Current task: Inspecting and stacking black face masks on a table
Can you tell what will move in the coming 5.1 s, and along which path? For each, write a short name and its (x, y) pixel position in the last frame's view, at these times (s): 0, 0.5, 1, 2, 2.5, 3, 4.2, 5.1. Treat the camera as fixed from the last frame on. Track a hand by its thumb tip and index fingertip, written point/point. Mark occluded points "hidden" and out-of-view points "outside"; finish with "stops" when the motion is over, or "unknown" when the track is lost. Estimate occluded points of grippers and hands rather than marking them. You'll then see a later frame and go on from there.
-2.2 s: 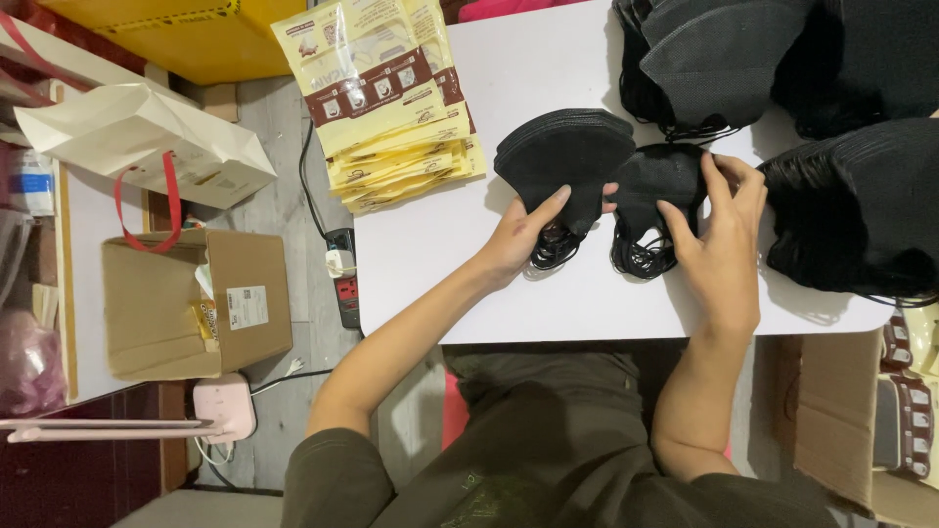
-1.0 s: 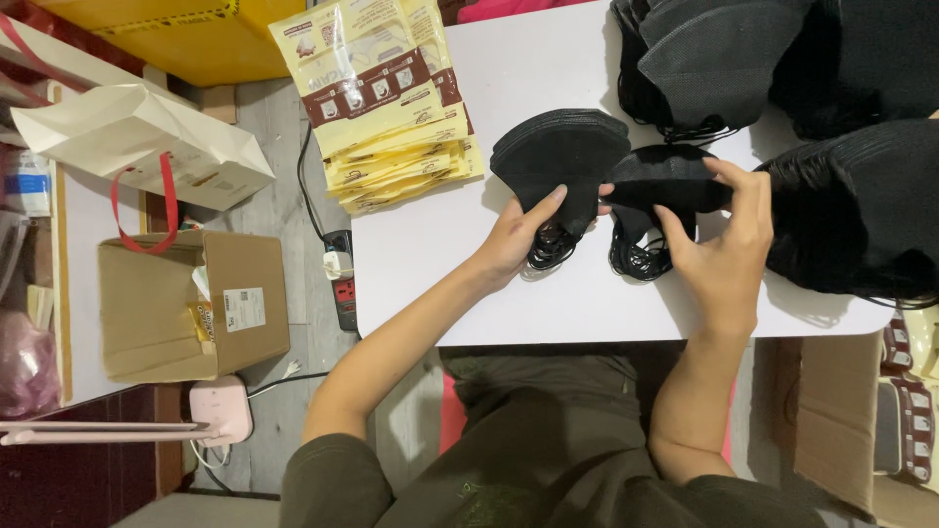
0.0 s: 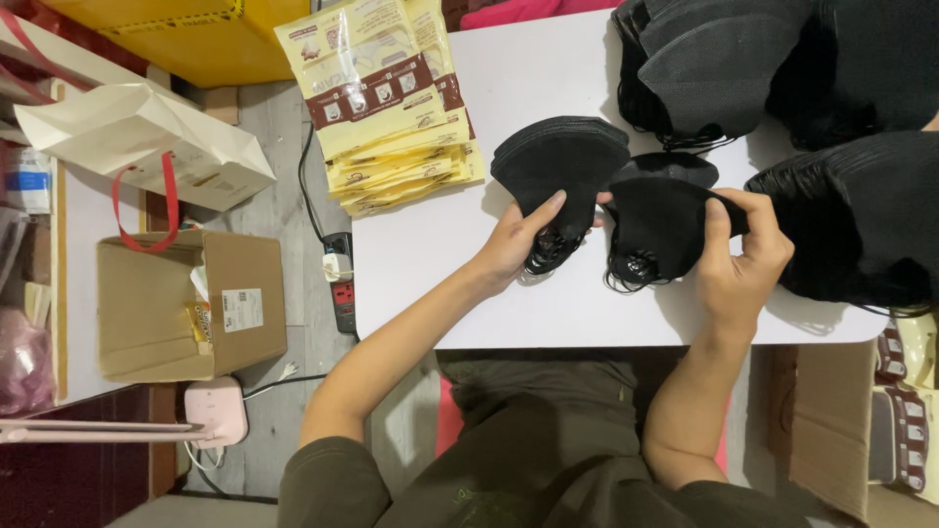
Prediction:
stack of black face masks: (559, 172) (562, 173) (568, 178) (578, 184) (586, 188) (593, 195) (588, 218) (587, 235)
black face mask: (668, 224) (680, 224) (697, 230) (624, 273) (594, 261) (587, 216) (587, 223) hidden
left hand: (564, 194)/(596, 189) (566, 198)/(599, 186) (570, 201)/(606, 200) (577, 213)/(615, 213) (578, 224)/(593, 216) (572, 247)/(583, 237) (515, 200)/(577, 194) (594, 207)/(588, 209)
right hand: (719, 202)/(714, 197) (748, 208)/(741, 202) (754, 224)/(760, 199) (682, 256)/(668, 245) (650, 247)/(658, 242) (640, 211)/(657, 219) (634, 213)/(683, 170) (624, 219)/(661, 170)

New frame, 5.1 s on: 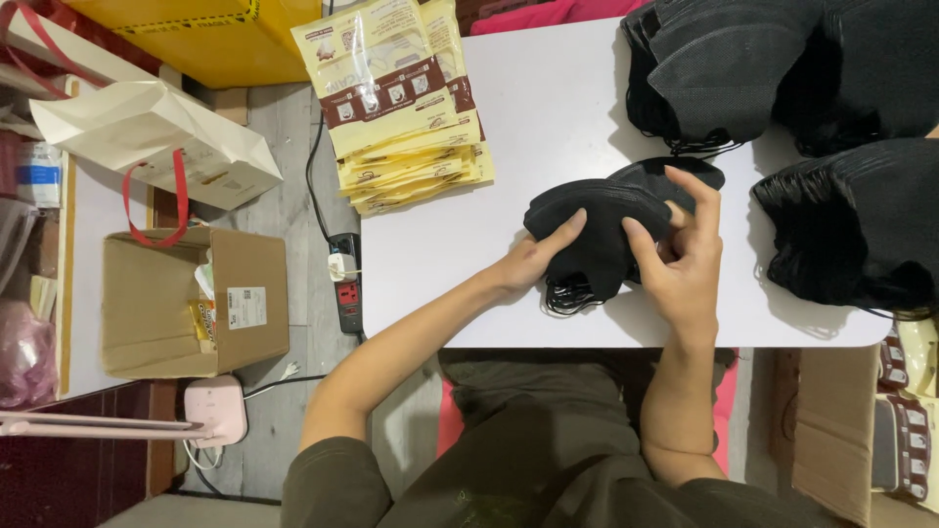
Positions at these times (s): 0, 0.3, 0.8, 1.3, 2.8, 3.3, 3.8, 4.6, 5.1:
stack of black face masks: (596, 235) (597, 239) (590, 248) (589, 250) (605, 228) (606, 225) (596, 196) (571, 176) (571, 174)
left hand: (604, 206)/(596, 210) (584, 225)/(594, 210) (582, 218)/(602, 193) (577, 219)/(598, 202) (612, 267)/(623, 257) (619, 259)/(625, 268) (597, 219)/(624, 217) (577, 201)/(611, 199) (579, 199)/(610, 196)
right hand: (632, 220)/(669, 172) (634, 226)/(670, 175) (626, 228)/(651, 179) (608, 241)/(624, 194) (641, 220)/(651, 200) (642, 216)/(660, 191) (676, 206)/(682, 191) (689, 210)/(695, 197) (678, 214)/(700, 178)

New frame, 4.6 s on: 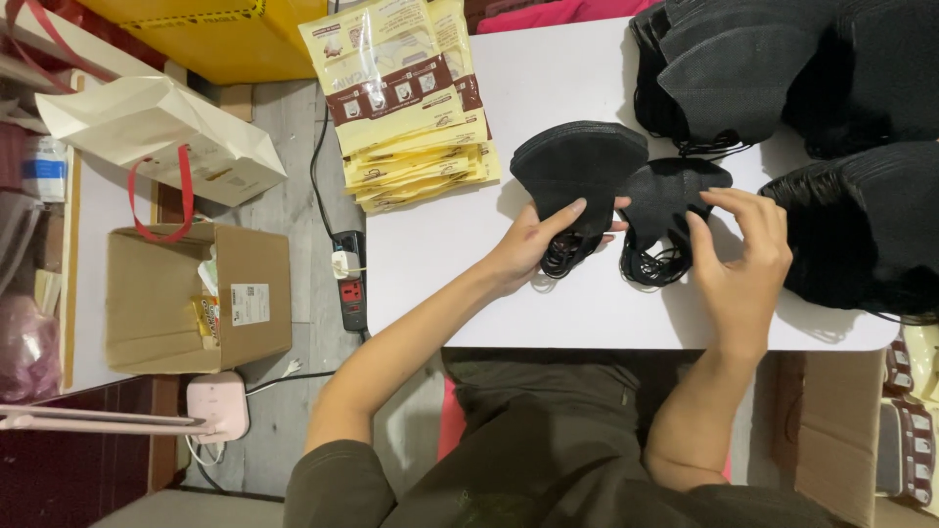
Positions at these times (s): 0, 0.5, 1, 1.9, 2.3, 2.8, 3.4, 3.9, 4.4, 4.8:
stack of black face masks: (578, 177) (578, 175) (568, 204) (558, 246) (560, 243) (558, 241) (567, 235) (568, 230) (570, 224) (574, 235)
black face mask: (668, 198) (668, 198) (668, 198) (668, 198) (693, 210) (701, 224) (750, 234) (665, 301) (609, 269) (601, 231)
left hand: (584, 202)/(617, 201) (586, 201)/(617, 198) (582, 225)/(593, 212) (571, 266)/(582, 256) (573, 263)/(588, 256) (570, 260)/(562, 231) (577, 257)/(572, 235) (578, 253)/(571, 224) (583, 254)/(563, 228) (576, 275)/(559, 239)
right hand: (696, 213)/(703, 199) (685, 216)/(708, 181) (670, 224)/(702, 177) (674, 229)/(703, 170) (684, 229)/(695, 197) (693, 230)/(707, 227) (792, 226)/(794, 223) (673, 280)/(674, 276) (614, 265)/(616, 255) (617, 233)/(630, 230)

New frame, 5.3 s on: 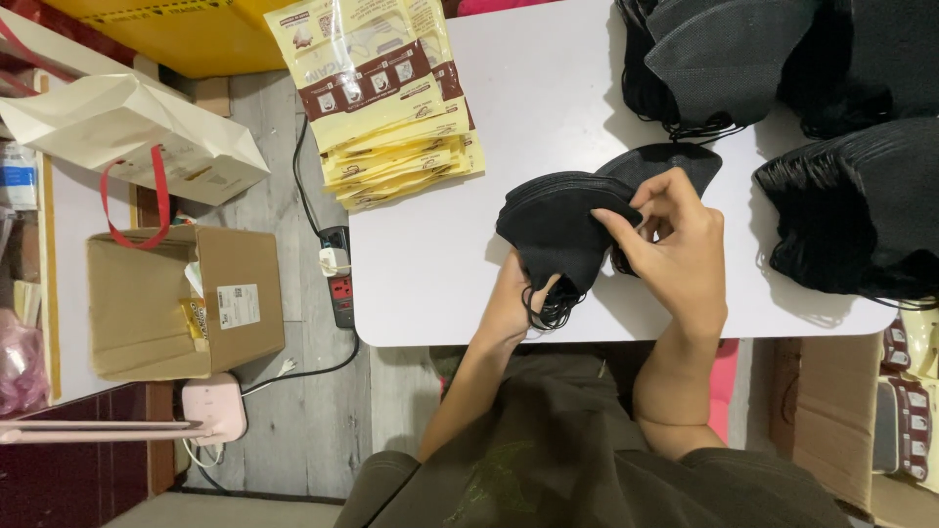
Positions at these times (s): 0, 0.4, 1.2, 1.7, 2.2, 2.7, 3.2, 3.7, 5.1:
stack of black face masks: (566, 229) (571, 236) (586, 250) (576, 249) (583, 264) (587, 258) (581, 253) (580, 250) (566, 233)
left hand: (568, 262)/(549, 232) (572, 271)/(550, 243) (537, 278)/(555, 270) (583, 269)/(577, 244) (592, 287)/(584, 257) (586, 277)/(581, 259) (580, 272)/(574, 251) (580, 280)/(571, 247) (575, 267)/(560, 239)
right hand: (602, 212)/(638, 207) (603, 211)/(661, 170) (622, 223)/(647, 180) (618, 231)/(630, 180) (609, 244)/(606, 207) (607, 235)/(607, 199) (616, 241)/(617, 202) (615, 235)/(623, 213) (672, 200)/(710, 160)

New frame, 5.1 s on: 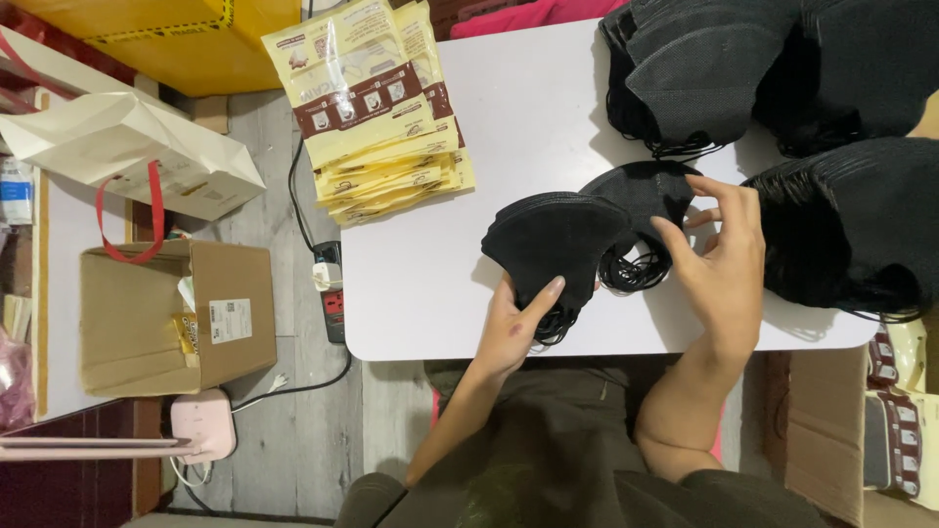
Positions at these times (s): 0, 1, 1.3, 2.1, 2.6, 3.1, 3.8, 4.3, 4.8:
black face mask: (644, 197) (644, 197) (644, 197) (648, 205) (647, 227) (671, 241) (658, 298) (558, 253) (557, 255)
right hand: (656, 217)/(691, 179) (644, 234)/(682, 181) (642, 234)/(681, 181) (645, 237)/(674, 177) (651, 246)/(662, 209) (678, 245)/(702, 227) (660, 307)/(685, 285) (572, 266)/(593, 246) (568, 246)/(589, 208)

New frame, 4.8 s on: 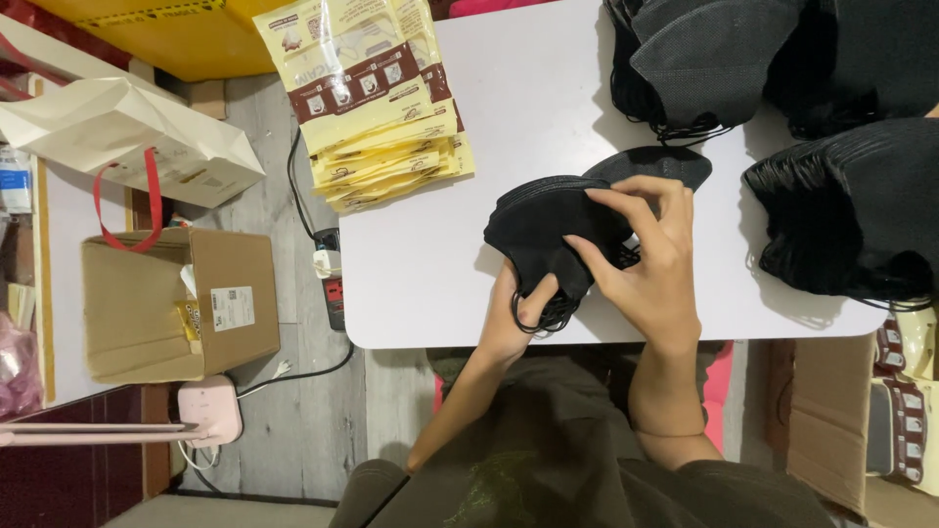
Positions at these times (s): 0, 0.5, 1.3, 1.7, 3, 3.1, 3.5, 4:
stack of black face masks: (558, 238) (559, 241) (565, 245) (584, 254) (532, 267) (529, 269) (528, 259) (524, 267)
left hand: (560, 271)/(547, 240) (567, 274)/(554, 240) (572, 280)/(560, 261) (561, 343)/(559, 299) (539, 284)/(507, 255) (540, 285)/(510, 258) (546, 276)/(515, 243) (537, 272)/(518, 257)
right hand: (569, 233)/(591, 192) (576, 237)/(584, 187) (581, 249)/(628, 158) (600, 258)/(689, 156) (536, 304)/(531, 255) (533, 303)/(529, 248) (528, 303)/(531, 225) (524, 313)/(524, 234)

